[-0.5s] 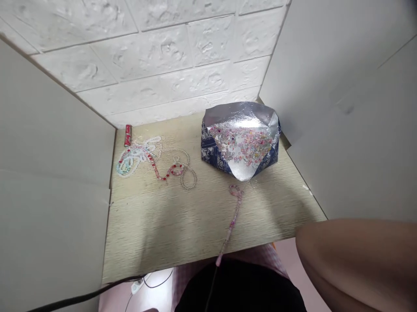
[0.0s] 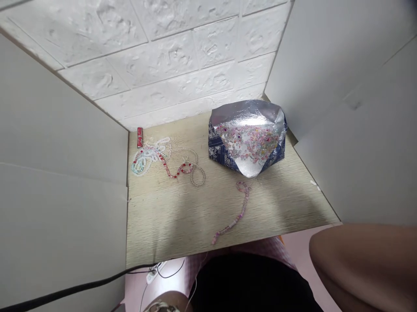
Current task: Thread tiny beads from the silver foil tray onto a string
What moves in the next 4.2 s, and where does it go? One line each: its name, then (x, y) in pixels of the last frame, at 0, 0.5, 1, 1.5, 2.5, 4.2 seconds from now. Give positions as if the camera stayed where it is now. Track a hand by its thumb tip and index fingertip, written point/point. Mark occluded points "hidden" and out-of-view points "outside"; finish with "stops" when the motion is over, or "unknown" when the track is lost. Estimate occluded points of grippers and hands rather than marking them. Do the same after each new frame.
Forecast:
string of pink beads: hidden (248, 216) (242, 216) (239, 215) (238, 214) (239, 206)

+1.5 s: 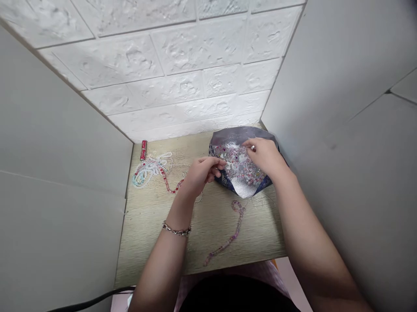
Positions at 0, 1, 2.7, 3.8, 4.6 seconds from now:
string of pink beads: (233, 237) (232, 235) (234, 228) stops
left hand: (219, 162)/(225, 166) (217, 159)/(222, 164) (221, 159)/(225, 159) (220, 162)/(223, 163) (227, 177)/(224, 185)
right hand: (250, 149)/(241, 146) (242, 154)/(234, 152) (249, 146)/(240, 140) (254, 158)/(248, 146) (236, 159)/(229, 154)

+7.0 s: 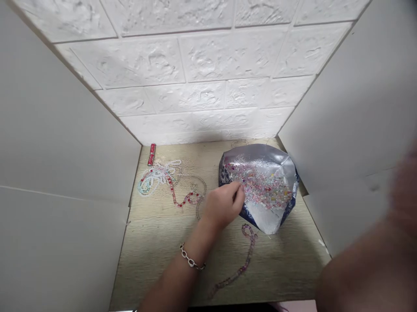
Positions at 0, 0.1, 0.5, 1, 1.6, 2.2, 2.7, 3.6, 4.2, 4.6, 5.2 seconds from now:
left hand: (241, 189)/(240, 196) (235, 182)/(237, 188) (230, 175)/(233, 178) (239, 175)/(242, 178) (244, 179)/(246, 182) (242, 176)/(244, 171) (242, 176)/(244, 174) (242, 177)/(244, 176) (243, 177)/(244, 179) (243, 177)/(244, 178) (243, 177)/(243, 181)

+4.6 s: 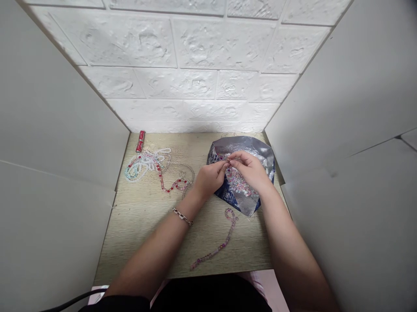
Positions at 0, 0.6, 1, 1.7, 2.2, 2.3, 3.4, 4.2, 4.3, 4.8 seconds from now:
left hand: (227, 166)/(229, 167) (228, 166)/(228, 171) (228, 166)/(230, 167) (228, 166)/(227, 173) (228, 166)/(224, 177) (228, 166)/(223, 178) (224, 158)/(224, 170) (231, 165)/(229, 173) (232, 166)/(230, 174) (232, 170)/(230, 179)
right hand: (230, 162)/(228, 159) (231, 163)/(226, 161) (231, 163)/(227, 160) (230, 164)/(226, 162) (229, 165)/(226, 166) (229, 165)/(226, 168) (229, 164)/(225, 168) (239, 155)/(234, 158) (248, 151)/(243, 153) (297, 147)/(294, 150)

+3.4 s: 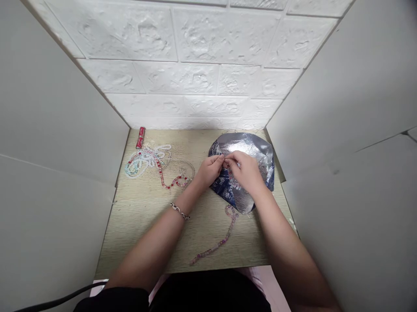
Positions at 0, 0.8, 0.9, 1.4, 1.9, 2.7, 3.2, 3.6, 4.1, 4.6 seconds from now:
left hand: (224, 154)/(225, 167) (232, 161)/(230, 170) (233, 163)/(231, 171) (232, 167)/(230, 176) (227, 158)/(233, 162) (225, 154)/(228, 159) (227, 157)/(227, 166) (233, 159)/(236, 160) (233, 160)/(235, 159) (232, 162)/(235, 165)
right hand: (229, 161)/(226, 165) (239, 152)/(235, 155) (249, 148)/(244, 150) (299, 143)/(296, 147) (242, 150)/(239, 153) (235, 170)/(232, 173) (234, 163)/(233, 166) (236, 155)/(234, 155) (233, 158)/(234, 155) (232, 160)/(232, 157)

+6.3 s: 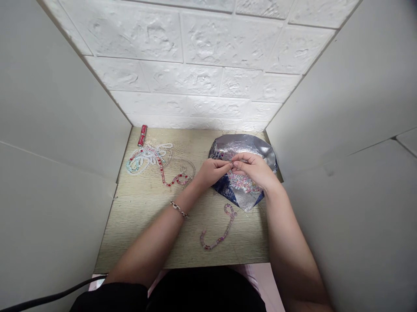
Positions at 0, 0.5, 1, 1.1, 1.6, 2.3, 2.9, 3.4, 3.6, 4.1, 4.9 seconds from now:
left hand: (234, 166)/(236, 169) (233, 164)/(235, 170) (233, 162)/(221, 174) (231, 159)/(221, 172) (232, 162)/(229, 173) (229, 161)/(228, 168) (229, 161)/(228, 168) (231, 161)/(231, 162) stops
right hand: (233, 164)/(232, 161) (233, 164)/(231, 162) (233, 163)/(233, 167) (233, 162)/(232, 166) (236, 161)/(234, 162) (246, 164)/(238, 163) (238, 163)/(234, 163) (235, 156)/(232, 155) (234, 159)/(232, 156) (232, 160)/(231, 158) (232, 164)/(230, 160)

